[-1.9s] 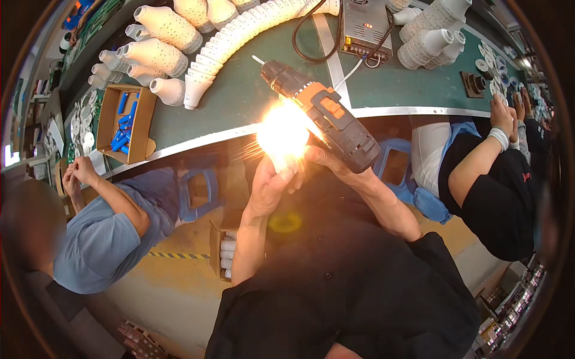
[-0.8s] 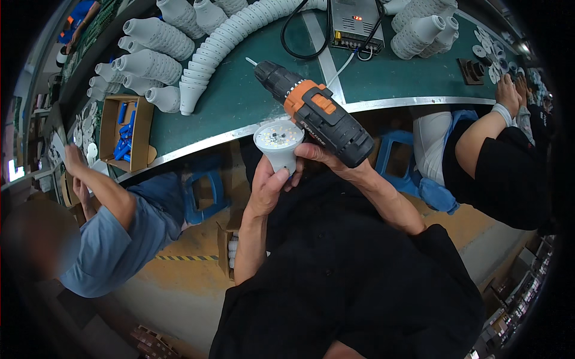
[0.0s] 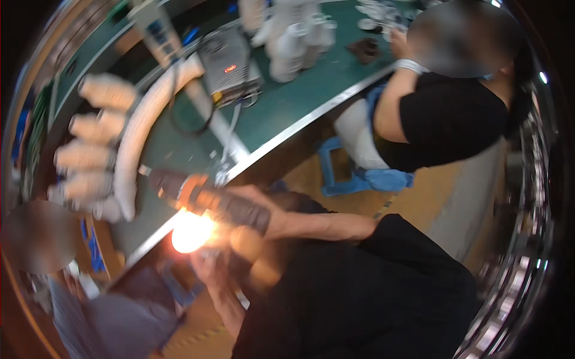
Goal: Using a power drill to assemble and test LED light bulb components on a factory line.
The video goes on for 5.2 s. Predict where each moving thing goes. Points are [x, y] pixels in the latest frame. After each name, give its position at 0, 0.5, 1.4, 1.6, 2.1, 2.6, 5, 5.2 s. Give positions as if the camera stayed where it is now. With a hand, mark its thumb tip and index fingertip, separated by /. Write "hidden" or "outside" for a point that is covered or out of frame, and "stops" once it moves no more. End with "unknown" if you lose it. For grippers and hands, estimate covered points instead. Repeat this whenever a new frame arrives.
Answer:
black and orange power drill: [208, 199] [224, 189] [263, 164] [261, 148] [251, 153] [253, 153] [324, 220] [329, 234]
white LED bulb with blue base: [196, 239] [211, 226] [211, 197] [212, 198] [211, 202] [209, 195] [231, 160] [254, 146]
left hand: [225, 240]/[229, 232] [225, 236]/[228, 219] [237, 208]/[246, 198] [238, 207]/[241, 185] [229, 215]/[228, 179] [228, 210]/[227, 175] [242, 177]/[241, 164] [266, 164]/[261, 151]
right hand: [218, 239]/[206, 211] [229, 233]/[230, 204] [233, 200]/[218, 172] [243, 206]/[234, 170] [239, 211]/[232, 183] [235, 211]/[231, 185] [328, 237]/[302, 223] [339, 255]/[317, 238]

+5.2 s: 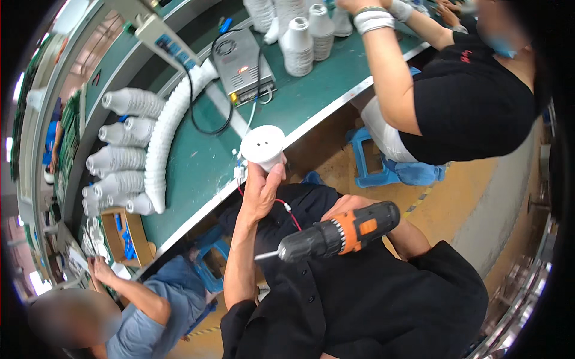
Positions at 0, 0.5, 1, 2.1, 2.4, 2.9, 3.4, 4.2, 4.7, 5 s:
black and orange power drill: [341, 232] [336, 239] [345, 221] [278, 243] [296, 212] [300, 227] [284, 249] [288, 249] [288, 245] [289, 242]
white LED bulb with blue base: [264, 149] [338, 70] stops
white plastic bulb housing: [158, 203] [158, 203] [158, 203] [171, 224] [182, 241] [211, 249] [206, 253] [214, 244] stops
left hand: [280, 164]/[276, 152] [334, 88]/[325, 66] [234, 189]/[225, 179] [180, 216]/[155, 212] [192, 237]/[163, 236] [195, 258]/[205, 227] [193, 272]/[200, 232] [191, 248]/[206, 224] stops
right hand: [351, 254]/[330, 236] [344, 258]/[328, 245] [348, 240]/[332, 232] [298, 255]/[287, 245] [305, 235]/[298, 224] [313, 243]/[302, 232] [302, 254]/[295, 242] stops

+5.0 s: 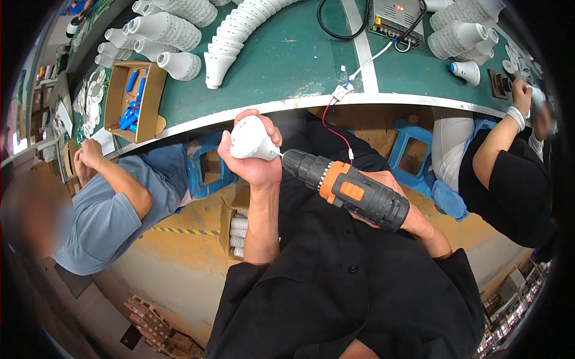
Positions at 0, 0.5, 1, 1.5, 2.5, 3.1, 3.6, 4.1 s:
black and orange power drill: [344, 187] [330, 200] [346, 195] [344, 194] [324, 201] [349, 194] stops
left hand: [222, 134]/[256, 112] [213, 145]/[247, 118] [224, 135]/[259, 111] [224, 135]/[258, 111] [217, 136]/[247, 115] [225, 134]/[261, 112] stops
right hand: [352, 209]/[349, 188] [341, 220]/[341, 199] [349, 217]/[346, 200] [348, 216]/[348, 198] [336, 216]/[348, 203] [350, 216]/[349, 202] stops

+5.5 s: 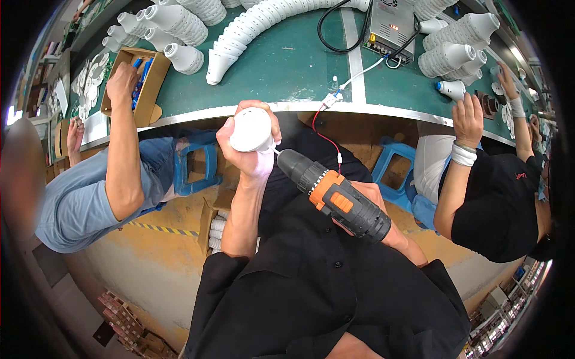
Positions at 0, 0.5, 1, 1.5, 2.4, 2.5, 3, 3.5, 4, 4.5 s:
black and orange power drill: [333, 194] [332, 191] [314, 192] [309, 190] [307, 189] [307, 188] [306, 188] [306, 187] [309, 187] [350, 198]
white plastic bulb housing: [252, 131] [256, 131] [249, 137] [243, 133] [236, 131] [237, 129] stops
left hand: [230, 120]/[266, 107] [232, 119]/[269, 106] [226, 125]/[259, 111] [224, 121]/[255, 107] [218, 117]/[243, 103] stops
right hand: [335, 216]/[338, 199] [333, 213]/[336, 196] [323, 209]/[327, 196] [321, 211]/[328, 198] [319, 211]/[324, 197] [319, 211]/[324, 197] [318, 211]/[325, 196] [317, 211]/[323, 196] [319, 210]/[325, 196] [341, 216]/[344, 203]

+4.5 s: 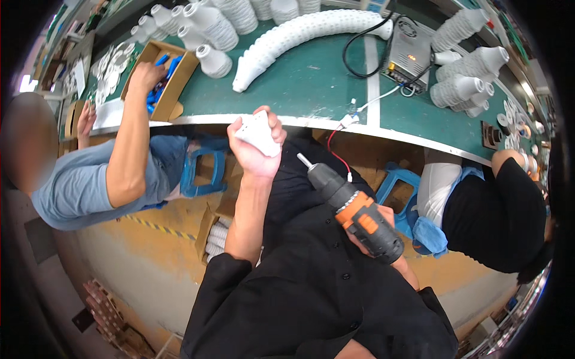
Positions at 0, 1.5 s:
black and orange power drill: [357, 213] [348, 169]
white plastic bulb housing: [258, 134] [202, 55]
left hand: [240, 120]/[266, 110] [206, 54]/[192, 44]
right hand: [347, 230]/[351, 217] [349, 198]/[354, 179]

